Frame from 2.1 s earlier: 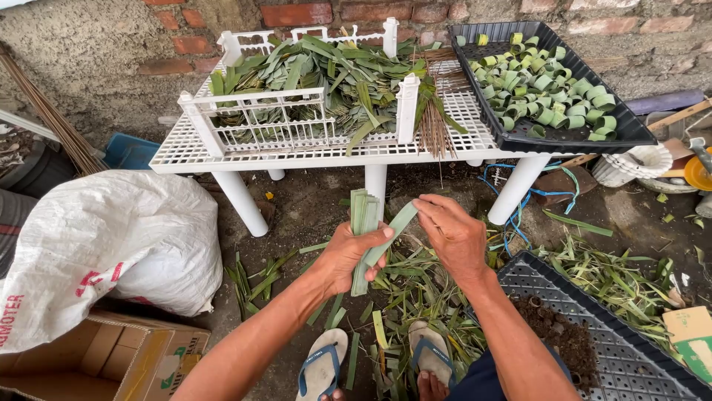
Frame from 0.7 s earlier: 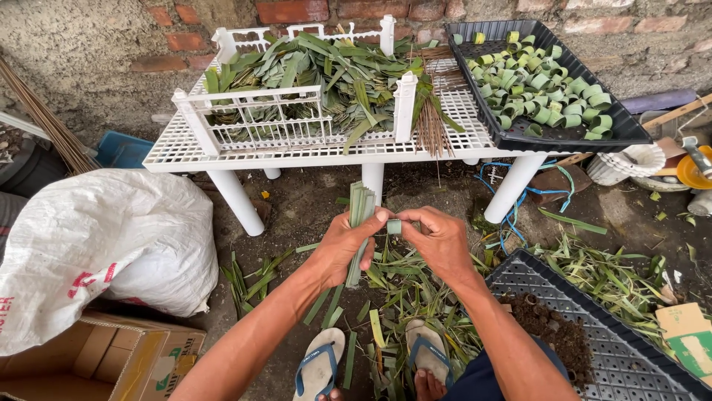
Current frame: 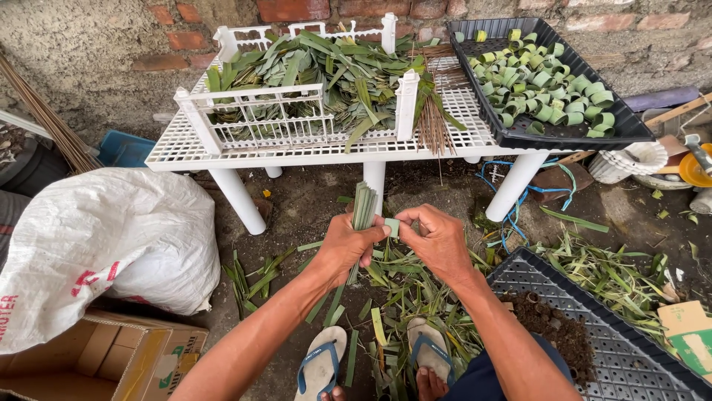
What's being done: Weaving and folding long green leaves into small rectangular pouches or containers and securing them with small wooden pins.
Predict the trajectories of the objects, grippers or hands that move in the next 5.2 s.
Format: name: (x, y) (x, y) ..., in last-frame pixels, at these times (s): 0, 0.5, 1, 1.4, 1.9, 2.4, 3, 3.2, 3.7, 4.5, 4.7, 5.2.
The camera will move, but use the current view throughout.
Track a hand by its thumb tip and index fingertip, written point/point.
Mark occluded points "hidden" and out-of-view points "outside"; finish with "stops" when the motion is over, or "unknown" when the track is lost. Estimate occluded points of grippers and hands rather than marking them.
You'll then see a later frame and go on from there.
bundle of green leaf strips: (364, 212) (359, 211) (346, 202) (342, 202) (354, 206) (377, 217) (353, 203) (359, 206) (364, 213) (386, 221) (360, 213) (359, 208)
green leaf strip: (390, 227) (392, 227) (379, 209) (375, 205) (384, 206) (386, 209) (388, 213) (393, 218) (396, 229) (391, 224) stops
thin wooden stick: hidden hidden (416, 201) (390, 212) (393, 216) (403, 218) (400, 221) hidden hidden hidden hidden hidden
left hand: (389, 229)/(386, 225) (394, 228)/(390, 220) (382, 208)/(378, 206) (379, 208)/(373, 201) (383, 214)/(378, 209) (387, 219)/(388, 227) (387, 217)/(382, 216) (390, 220)/(388, 222) (391, 233)/(388, 231) (390, 227)/(392, 226) (392, 231)/(391, 228) (391, 223)/(390, 224)
right hand: (400, 225)/(400, 218) (399, 217)/(393, 211) (423, 205)/(409, 188) (397, 220)/(390, 208) (394, 223)/(390, 209) (395, 227)/(395, 215) (407, 223)/(395, 214) (413, 226)/(399, 219) (411, 231)/(399, 230) (401, 223)/(393, 218) (407, 225)/(395, 222) (403, 217)/(403, 214)

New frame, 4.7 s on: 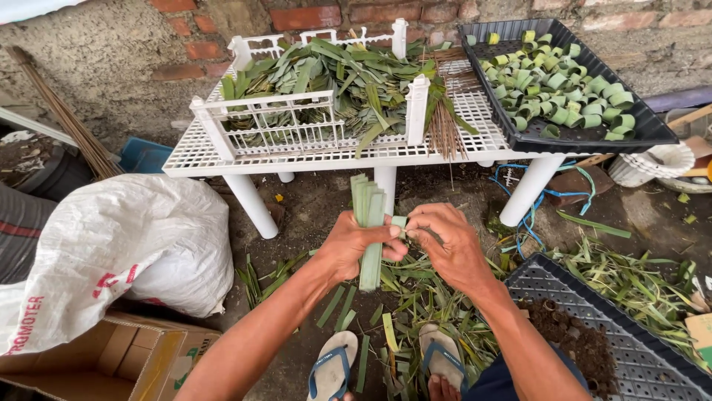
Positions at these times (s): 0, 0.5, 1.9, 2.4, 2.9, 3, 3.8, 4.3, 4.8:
bundle of green leaf strips: (369, 215) (368, 211) (364, 212) (383, 218) (386, 226) (388, 231) (372, 221) (380, 222) (389, 224)
green leaf strip: hidden hidden hidden (408, 217) (413, 248) (427, 250) (415, 242) stops
left hand: (401, 233)/(400, 230) (400, 225)/(399, 226) (385, 218)/(390, 203) (410, 231)/(410, 226) (418, 246)/(415, 246) (422, 259)/(421, 254) (401, 238)/(403, 229) (403, 239)/(405, 239) (417, 249)/(413, 245)
right hand: (416, 228)/(404, 224) (412, 219)/(412, 216) (377, 294)/(375, 268) (439, 232)/(438, 212) (448, 227)/(437, 217) (452, 226)/(441, 215) (422, 242)/(415, 232) (429, 241)/(422, 231) (426, 242)/(427, 240)

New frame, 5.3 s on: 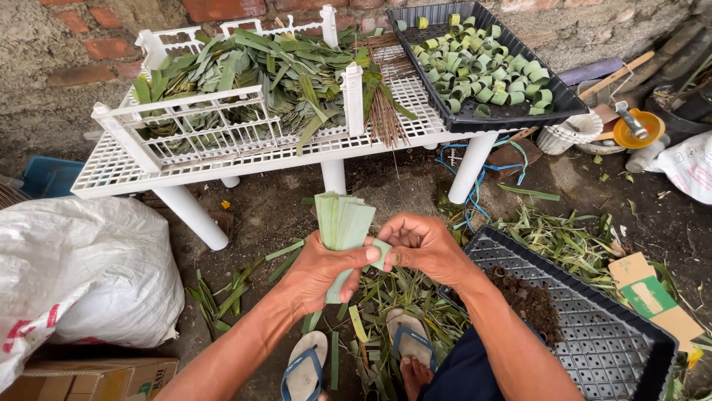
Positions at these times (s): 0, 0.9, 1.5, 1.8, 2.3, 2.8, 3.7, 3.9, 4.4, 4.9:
bundle of green leaf strips: (344, 229) (319, 217) (312, 215) (326, 224) (349, 237) (334, 227) (330, 225) (328, 224) (358, 229) (330, 215)
green leaf strip: (380, 254) (356, 227) (344, 221) (350, 225) (353, 226) (356, 226) (365, 240) (365, 238) (364, 228) (363, 219)
thin wooden stick: hidden (383, 212) (362, 226) (364, 235) (369, 239) (368, 233) hidden hidden hidden hidden
left hand: (378, 258)/(377, 245) (355, 230)/(355, 224) (346, 222)/(347, 220) (348, 231)/(353, 238) (352, 241)/(360, 237) (356, 236)/(360, 232) (363, 244)/(361, 238) (363, 238)/(360, 233) (364, 237)/(366, 234) (364, 231)/(362, 227)
right hand: (381, 258)/(376, 240) (395, 220)/(376, 197) (377, 236)/(367, 212) (366, 242)/(360, 228) (366, 244)/(356, 237) (370, 240)/(365, 239) (380, 241)/(369, 241) (376, 242)/(368, 243) (380, 231)/(372, 228) (372, 230)/(371, 227)

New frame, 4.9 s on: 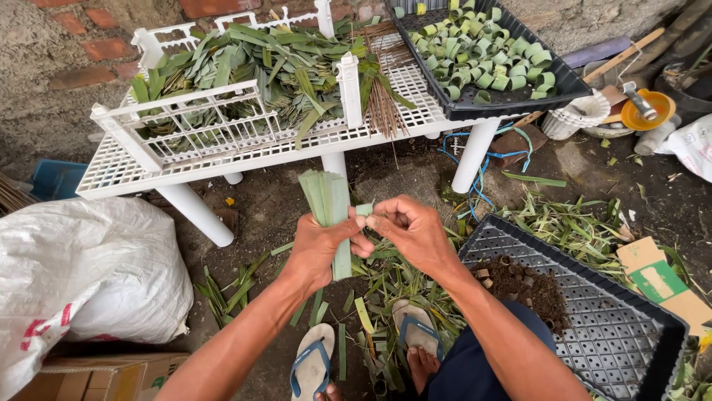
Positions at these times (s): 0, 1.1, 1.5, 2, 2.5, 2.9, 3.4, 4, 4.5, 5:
bundle of green leaf strips: (332, 208) (332, 197) (343, 209) (339, 211) (321, 203) (325, 207) (326, 205) (311, 201) (324, 204) (331, 204)
green leaf strip: hidden hidden (362, 204) (377, 213) (357, 211) (363, 214) (357, 215) (345, 205) (350, 203) (354, 197)
left hand: (365, 223)/(364, 219) (357, 205)/(359, 203) (374, 216)/(372, 221) (374, 229)/(369, 225) (345, 212)/(341, 200) (346, 217)/(359, 205) (361, 216)/(354, 219) (348, 206)/(345, 210) (353, 211)/(352, 210) (353, 211)/(356, 206)
right hand: (373, 221)/(372, 219) (376, 185)/(373, 157) (380, 194)/(371, 192) (389, 180)/(385, 172) (366, 212)/(367, 192) (372, 213)/(365, 204) (369, 210)/(360, 205) (368, 214)/(353, 200) (364, 219)/(356, 204) (362, 213)/(357, 207)

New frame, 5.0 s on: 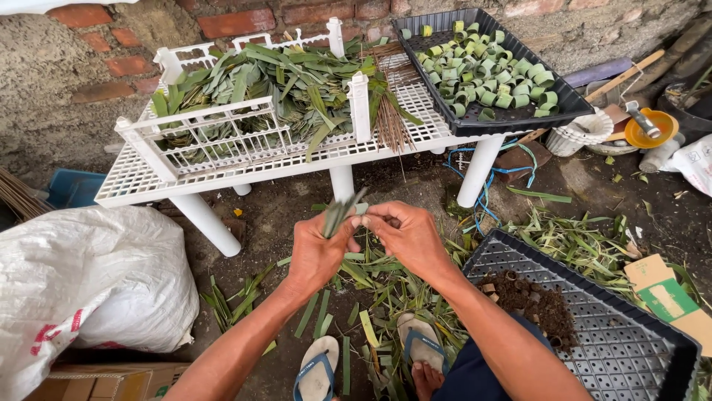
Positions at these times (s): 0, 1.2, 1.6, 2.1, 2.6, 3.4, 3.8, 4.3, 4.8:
green leaf strip: (362, 208) (367, 229) (367, 224) (367, 216) (361, 214) hidden hidden hidden hidden
green leaf strip: hidden hidden hidden hidden hidden hidden (374, 201) (383, 223) (369, 216)
left hand: (360, 222)/(364, 218) (367, 232)/(368, 228) (366, 226)/(367, 224) (364, 229)/(365, 230) (363, 226)/(361, 223) (361, 216)/(363, 202) (380, 226)/(378, 222) (381, 233)/(378, 230) (356, 221)/(348, 194)
right hand: (369, 224)/(364, 218) (384, 228)/(371, 229) (380, 228)/(370, 225) (376, 226)/(370, 223) (371, 226)/(370, 223) (421, 176)/(431, 153) (381, 205)/(373, 187) (399, 193)/(386, 183) (370, 218)/(375, 196)

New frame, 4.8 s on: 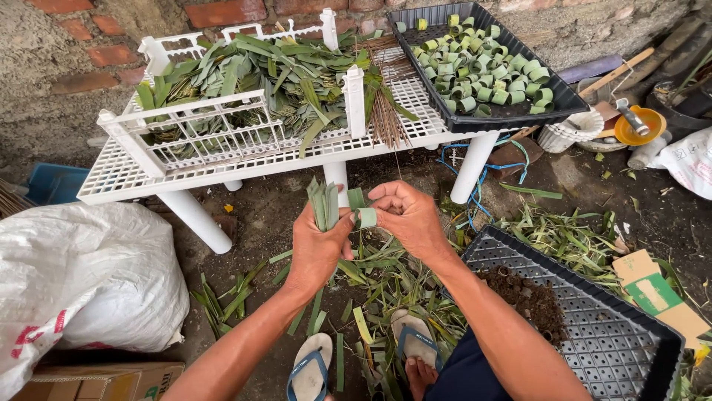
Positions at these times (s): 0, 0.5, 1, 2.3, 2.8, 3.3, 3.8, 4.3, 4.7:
bundle of green leaf strips: (325, 207) (325, 207) (336, 210) (323, 208) (346, 221) (322, 204) (329, 214) (328, 216) (330, 208)
left hand: (350, 217)/(342, 190) (352, 209)/(358, 210) (365, 224)/(358, 227) (354, 209)/(353, 215) (360, 217)/(360, 232) (360, 212)/(357, 209) (368, 223)/(366, 220) (364, 230)/(364, 228) (359, 228)/(356, 226)
right hand: (364, 215)/(370, 193) (370, 215)/(364, 208) (371, 216)/(366, 213) (368, 219)/(361, 206) (371, 219)/(362, 213) (375, 217)/(367, 215) (379, 220)/(371, 220) (375, 228)/(366, 226) (372, 221)/(368, 218)

